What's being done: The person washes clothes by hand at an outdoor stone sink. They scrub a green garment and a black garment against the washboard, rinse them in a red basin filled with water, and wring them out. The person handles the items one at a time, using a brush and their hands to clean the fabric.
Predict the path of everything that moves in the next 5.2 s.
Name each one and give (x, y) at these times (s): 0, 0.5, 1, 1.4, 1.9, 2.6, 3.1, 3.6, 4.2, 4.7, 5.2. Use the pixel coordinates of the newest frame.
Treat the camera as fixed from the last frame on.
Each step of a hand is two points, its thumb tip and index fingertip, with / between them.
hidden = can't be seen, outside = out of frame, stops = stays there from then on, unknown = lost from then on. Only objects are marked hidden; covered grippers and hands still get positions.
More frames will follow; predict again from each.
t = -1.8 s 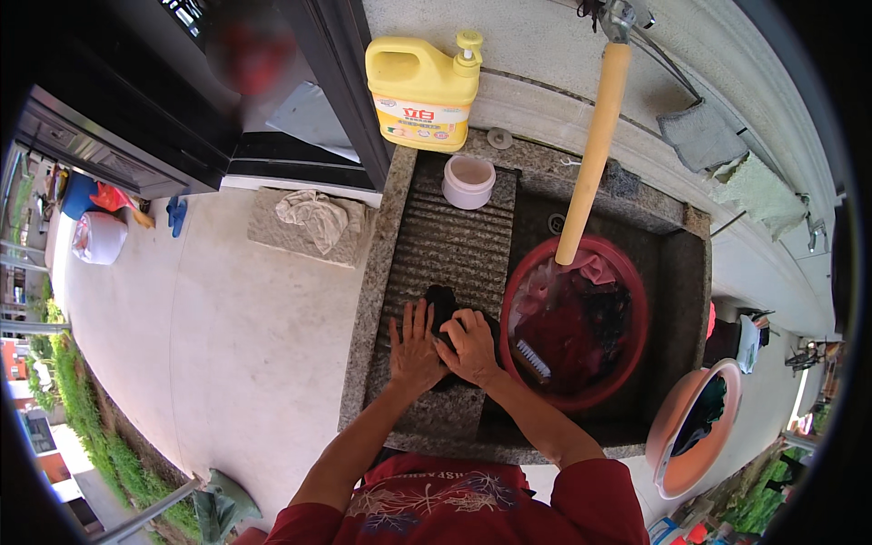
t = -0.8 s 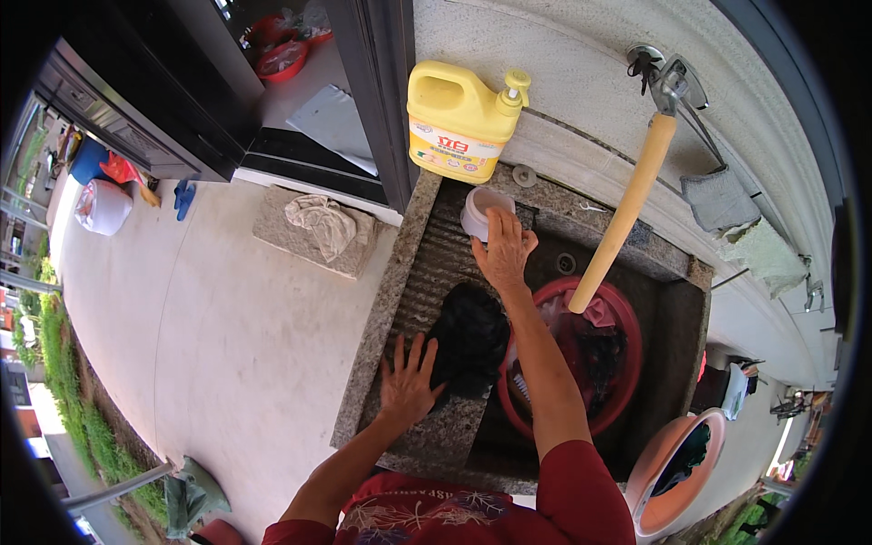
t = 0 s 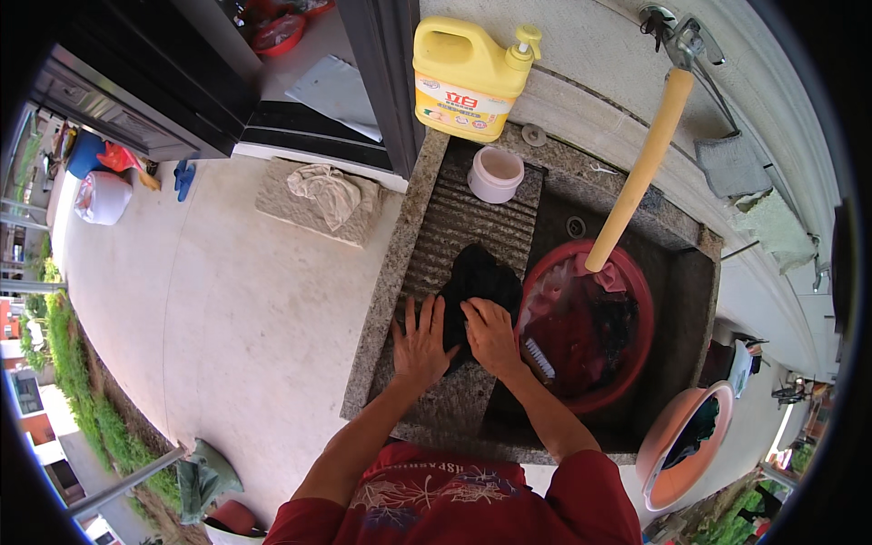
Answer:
black garment: (480, 289) (466, 300) (460, 320) (462, 314) (460, 313) (461, 313) (460, 314) (470, 320) (456, 311) (479, 313) (464, 322)
left hand: (455, 347)/(440, 298) (466, 370)/(477, 347) (462, 389)/(466, 367) (465, 396)/(468, 373) (469, 394)/(475, 363) (462, 365)/(431, 317) (453, 361)/(446, 326) (447, 352)/(438, 318) (444, 330)/(437, 313) (446, 324)/(430, 316) (434, 384)/(440, 364)
right hand: (471, 319)/(468, 303) (476, 357)/(476, 332) (460, 269)/(467, 266) (473, 240)/(483, 236) (465, 255)/(479, 251) (449, 315)/(459, 317) (447, 324)/(453, 324) (443, 302)/(447, 303) (453, 313)/(463, 313) (503, 230)/(502, 244) (521, 330)/(528, 330)

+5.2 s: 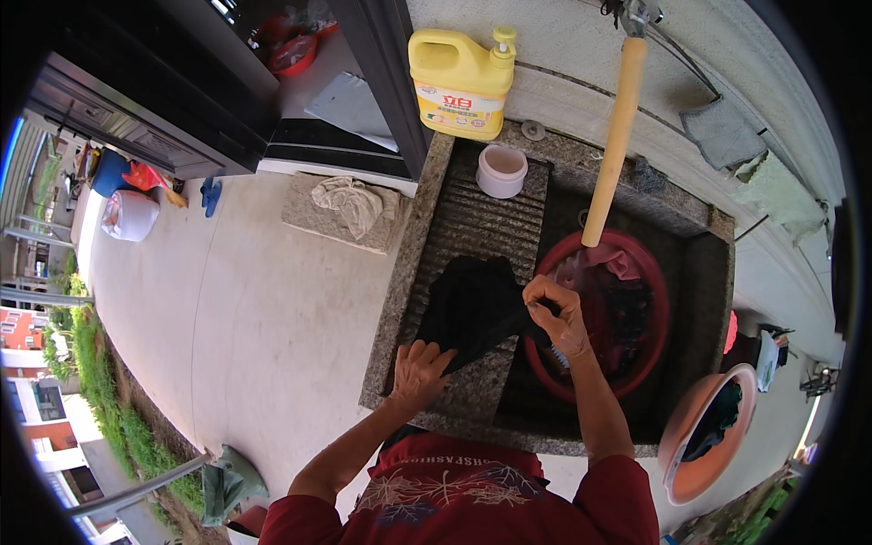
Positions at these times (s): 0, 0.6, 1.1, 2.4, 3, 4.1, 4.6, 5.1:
black garment: (474, 308) (495, 333) (496, 325) (474, 295) (465, 300) (474, 307) (482, 282) (484, 307)
left hand: (450, 372)/(454, 351) (462, 366)/(448, 330) (463, 373)/(450, 335) (467, 362)/(464, 330) (471, 353)/(451, 311) (468, 353)/(458, 317) (465, 336)/(450, 300) (451, 297)/(441, 291)
right hand: (526, 311)/(533, 310) (439, 318)/(452, 323) (431, 315)/(446, 318) (469, 243)/(482, 245) (468, 279)/(469, 270) (460, 306)/(472, 315) (531, 248)/(542, 250) (568, 277)/(565, 273)

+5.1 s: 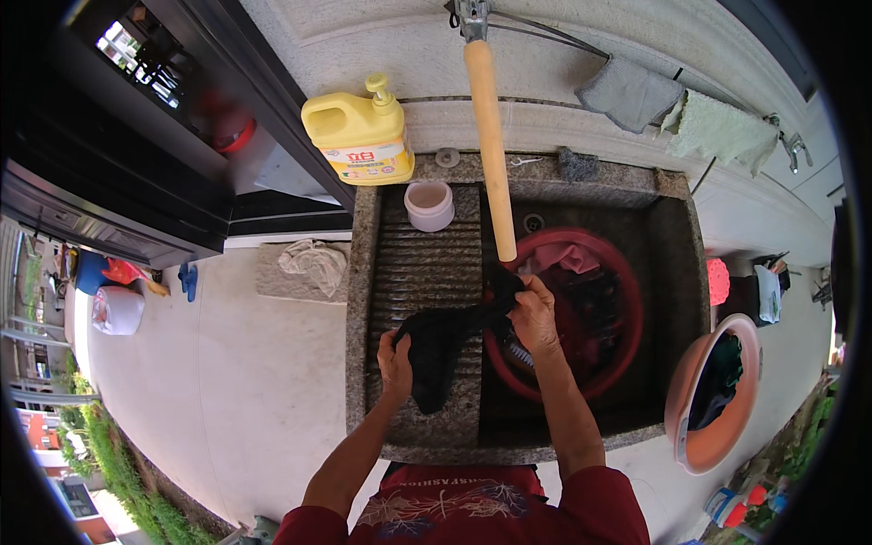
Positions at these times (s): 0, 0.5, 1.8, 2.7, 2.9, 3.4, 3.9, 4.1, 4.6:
black garment: (444, 338) (452, 364) (449, 361) (447, 376) (441, 334) (443, 333) (445, 334) (445, 336) (441, 357)
left hand: (413, 336)/(404, 331) (453, 377)/(420, 330) (459, 380)/(420, 335) (451, 371)/(417, 329) (445, 365)/(409, 327) (448, 349)/(413, 313) (459, 341)/(441, 314) (462, 336)/(437, 293) (448, 393)/(410, 336)
right hand: (518, 289)/(515, 286) (431, 337)/(435, 336) (421, 306)/(426, 305) (427, 332)/(440, 335) (442, 260)/(446, 263) (549, 298)/(533, 299) (548, 309)/(533, 310) (529, 313)/(512, 316) (421, 359)/(430, 363)

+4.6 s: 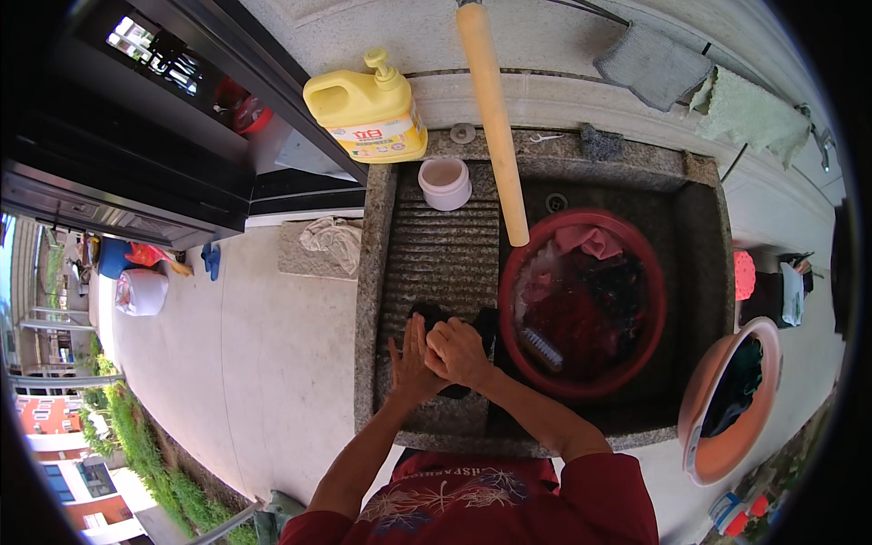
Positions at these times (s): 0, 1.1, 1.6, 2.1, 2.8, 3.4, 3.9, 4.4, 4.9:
left hand: (462, 377)/(425, 317) (462, 398)/(441, 326) (464, 388)/(440, 317) (465, 382)/(448, 317) (455, 341)/(450, 336) (452, 311)/(446, 299) (463, 313)/(456, 294) (461, 319)/(458, 305) (462, 323)/(456, 303)
right hand: (434, 342)/(442, 346) (434, 346)/(441, 344) (431, 340)/(440, 336) (438, 351)/(450, 345) (453, 333)/(459, 331) (451, 289)/(459, 292) (459, 289)/(470, 294) (460, 297)/(470, 301) (460, 302)/(471, 306)

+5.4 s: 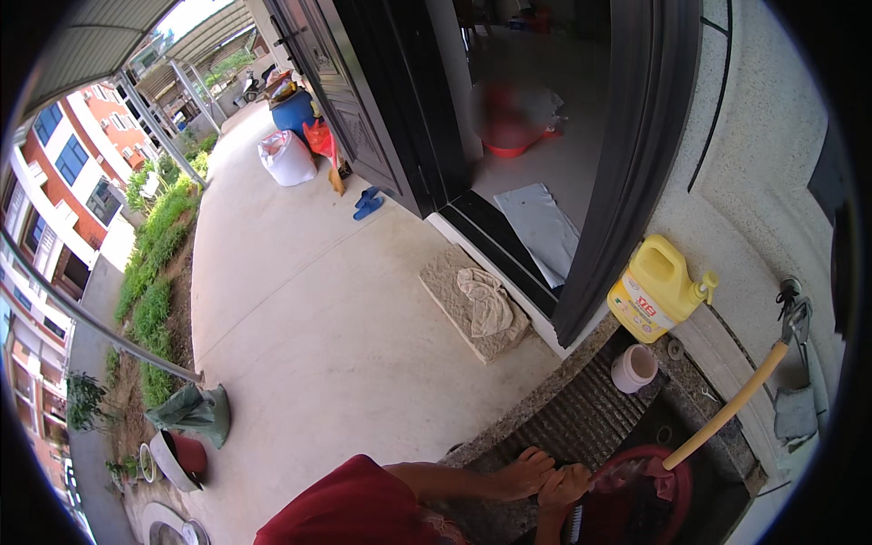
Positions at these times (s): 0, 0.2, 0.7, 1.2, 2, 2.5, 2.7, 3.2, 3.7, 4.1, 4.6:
black garment: (550, 485) (586, 448) (580, 455) (570, 456) (591, 483) outside outside (641, 505) (619, 486) (610, 493) (626, 504)
left hand: (550, 480)/(556, 468) (583, 443)/(587, 426) (576, 449)/(579, 429) (570, 467)/(575, 447) (574, 461)/(563, 457) (631, 515)/(627, 513) (677, 497)/(679, 505) (618, 481)/(616, 458) (585, 503)/(594, 482) (597, 495)/(605, 479) (629, 480)/(635, 486)
right hand: (560, 467)/(561, 476) (597, 431)/(599, 438) (598, 428)/(602, 436) (593, 443)/(599, 447) outside unknown

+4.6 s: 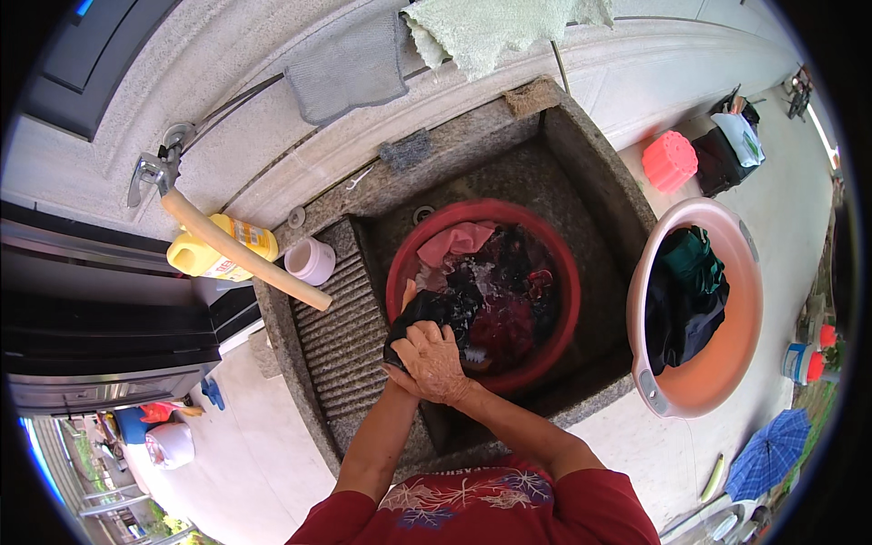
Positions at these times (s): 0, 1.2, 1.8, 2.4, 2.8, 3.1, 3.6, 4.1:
black garment: (429, 319) (457, 293) (427, 317) (419, 318) (454, 290) (450, 293) (415, 319) (438, 320)
left hand: (405, 306)/(430, 291) (452, 326)/(441, 313) (396, 299)/(426, 294) (412, 295)/(438, 289) (435, 352)/(416, 309) (420, 356)/(410, 323) (346, 317)/(354, 301) (318, 345)/(298, 320)
right hand: (389, 364)/(400, 343) (463, 312)/(457, 293) (391, 360)/(399, 346) (411, 311)/(426, 308) (468, 317)/(469, 287) (466, 324)/(463, 301) (474, 296)/(474, 276) (547, 239)/(557, 197)

